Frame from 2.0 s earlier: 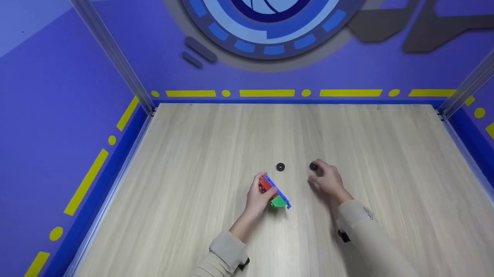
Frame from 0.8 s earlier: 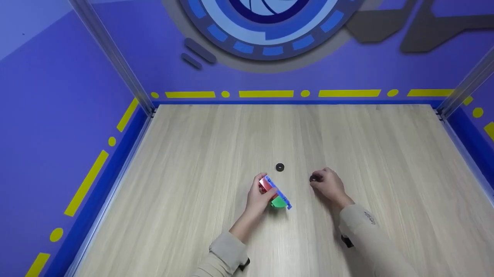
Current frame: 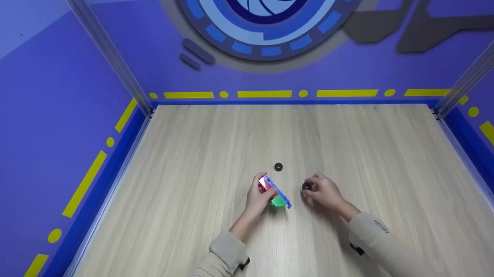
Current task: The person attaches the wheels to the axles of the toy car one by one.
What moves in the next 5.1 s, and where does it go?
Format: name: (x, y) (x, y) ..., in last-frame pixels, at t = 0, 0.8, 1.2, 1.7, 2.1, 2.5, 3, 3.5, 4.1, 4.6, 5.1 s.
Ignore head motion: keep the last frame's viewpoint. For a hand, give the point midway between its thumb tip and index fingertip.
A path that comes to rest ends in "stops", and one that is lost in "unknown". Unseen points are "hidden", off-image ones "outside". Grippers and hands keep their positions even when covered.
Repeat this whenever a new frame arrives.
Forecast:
black toy wheel: (306, 187) (296, 191) (292, 196) (291, 197) (290, 198) (289, 199) (288, 200) (286, 200) stops
right hand: (307, 190) (295, 196) (292, 200) (290, 201) (289, 203) (288, 204) (288, 205) (285, 205) stops

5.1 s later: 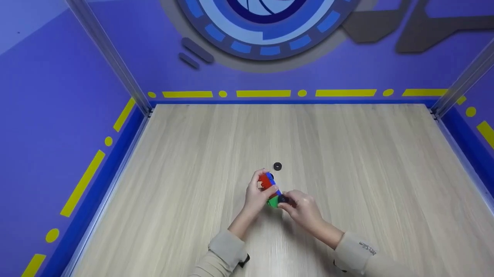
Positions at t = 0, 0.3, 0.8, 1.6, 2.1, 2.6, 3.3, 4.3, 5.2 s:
red, green and blue toy car: (270, 189) (273, 190) (273, 191) (275, 192) (276, 190) (276, 189) (275, 189) (257, 186) (256, 186)
black toy wheel: (283, 199) (285, 199) (287, 200) (288, 201) (288, 202) (286, 202) (284, 202) (266, 196) (265, 196)
left hand: (275, 180) (276, 181) (277, 181) (279, 182) (275, 180) (277, 181) (276, 181) (257, 178) (256, 178)
right hand: (282, 203) (284, 203) (285, 204) (287, 204) (287, 204) (286, 204) (283, 205) (282, 187) (280, 181)

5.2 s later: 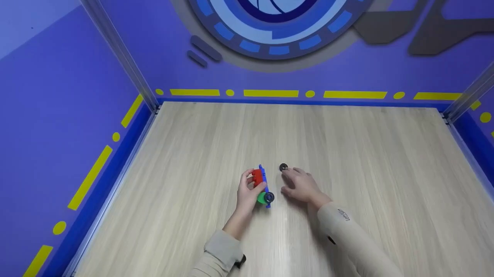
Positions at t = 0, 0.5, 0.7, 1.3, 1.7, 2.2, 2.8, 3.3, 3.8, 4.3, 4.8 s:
red, green and blue toy car: (261, 186) (262, 187) (262, 187) (263, 186) (263, 186) (265, 187) (266, 188) (268, 189) (273, 192) (276, 195) (279, 197)
black toy wheel: (269, 197) (270, 197) (270, 197) (270, 197) (271, 197) (272, 198) (274, 199) (275, 200) (279, 204) (281, 206) (284, 209)
black toy wheel: (283, 167) (287, 181) (287, 183) (287, 182) (289, 185) (294, 187) (297, 187) (297, 183) (292, 181) (290, 181) (287, 183)
left hand: (261, 178) (262, 177) (262, 177) (264, 178) (263, 178) (265, 178) (266, 179) (268, 180) (274, 182) (279, 184) (283, 186)
right hand: (285, 182) (285, 182) (287, 183) (288, 186) (289, 188) (295, 189) (297, 191) (297, 187) (294, 185) (291, 185) (289, 187)

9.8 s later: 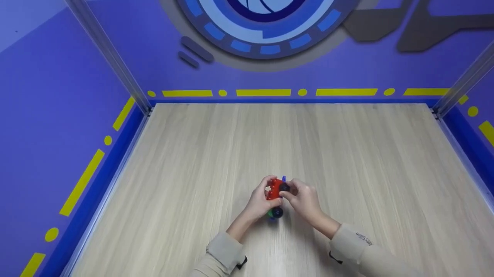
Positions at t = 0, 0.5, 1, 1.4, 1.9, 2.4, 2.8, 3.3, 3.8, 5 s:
red, green and blue toy car: (275, 198) (275, 197) (275, 193) (276, 192) (276, 193) (280, 197) (282, 198) (283, 199) (290, 189) (297, 167)
black toy wheel: (284, 188) (286, 188) (289, 191) (290, 193) (290, 196) (291, 205) (291, 206) (292, 208) (299, 199) hidden
left hand: (283, 190) (281, 188) (280, 188) (281, 191) (282, 192) (286, 198) (287, 200) (289, 201) (288, 188) (291, 167)
right hand: (285, 192) (287, 192) (290, 194) (291, 196) (294, 195) (293, 193) (291, 197) (293, 199) (301, 193) (307, 170)

